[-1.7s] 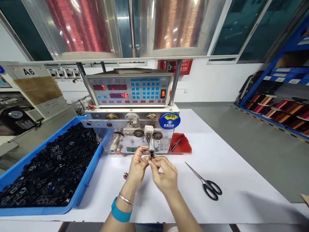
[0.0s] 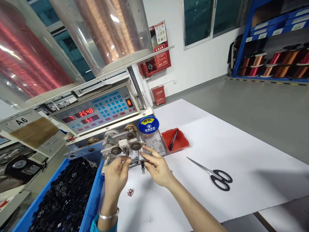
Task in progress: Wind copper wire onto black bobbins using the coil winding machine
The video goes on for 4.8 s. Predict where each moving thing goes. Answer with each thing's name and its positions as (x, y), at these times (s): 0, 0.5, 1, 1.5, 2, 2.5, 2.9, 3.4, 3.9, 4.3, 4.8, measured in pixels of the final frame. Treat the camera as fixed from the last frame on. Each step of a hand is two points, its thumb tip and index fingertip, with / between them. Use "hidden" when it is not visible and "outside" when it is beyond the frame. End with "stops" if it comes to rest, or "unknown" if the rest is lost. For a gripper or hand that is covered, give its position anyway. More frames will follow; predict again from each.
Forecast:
thin copper wire strand: (131, 159) (132, 155) (133, 153) (138, 165) (139, 166) (137, 162) (137, 160) (136, 160) (128, 179) hidden hidden
left hand: (131, 159)/(129, 161) (135, 156)/(134, 161) (137, 156)/(133, 163) (140, 161)/(136, 169) (138, 162)/(137, 166) (137, 161)/(135, 166) (135, 161)/(135, 163) (137, 154)/(131, 162) (126, 178)/(123, 185) (117, 203)/(116, 206) (123, 198)/(122, 191)
right hand: (146, 162)/(139, 153) (146, 166)/(139, 153) (146, 166)/(138, 153) (146, 166)/(138, 154) (145, 165)/(139, 154) (146, 165)/(139, 153) (146, 168)/(139, 152) (146, 168)/(138, 153) (148, 166)/(142, 154) (155, 155)/(157, 159) (150, 158)/(155, 164)

